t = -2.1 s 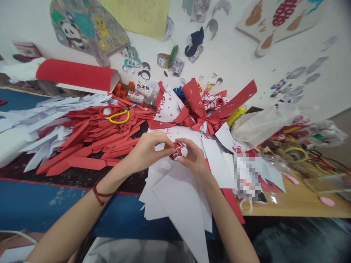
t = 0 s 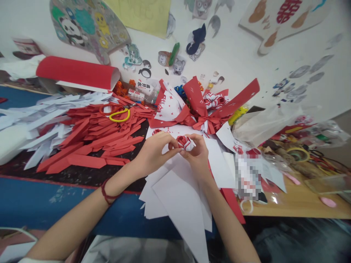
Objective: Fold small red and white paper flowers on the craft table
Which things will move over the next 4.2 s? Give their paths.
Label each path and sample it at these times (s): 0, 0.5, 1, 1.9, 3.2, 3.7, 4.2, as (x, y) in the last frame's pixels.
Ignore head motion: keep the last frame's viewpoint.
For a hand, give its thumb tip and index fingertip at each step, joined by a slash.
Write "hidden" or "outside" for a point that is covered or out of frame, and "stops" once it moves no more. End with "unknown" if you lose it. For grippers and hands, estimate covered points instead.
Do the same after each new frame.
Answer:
left hand: (180, 149)/(177, 150) (180, 145)/(177, 147) (176, 147)/(176, 148) (176, 149)/(180, 150) (176, 146)/(178, 146) (174, 148)/(175, 150) (180, 142)/(178, 148)

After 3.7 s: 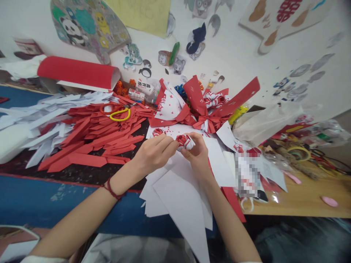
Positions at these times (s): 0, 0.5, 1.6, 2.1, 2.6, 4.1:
left hand: (175, 146)/(176, 148) (181, 140)/(178, 146) (180, 143)/(179, 146) (176, 145)/(177, 145) (176, 144)/(177, 147) (179, 148)/(177, 146)
right hand: (181, 150)/(188, 136) (183, 152)/(188, 137) (185, 154)/(185, 137) (183, 154)/(183, 137) (182, 155)/(183, 138) (178, 157)/(187, 135)

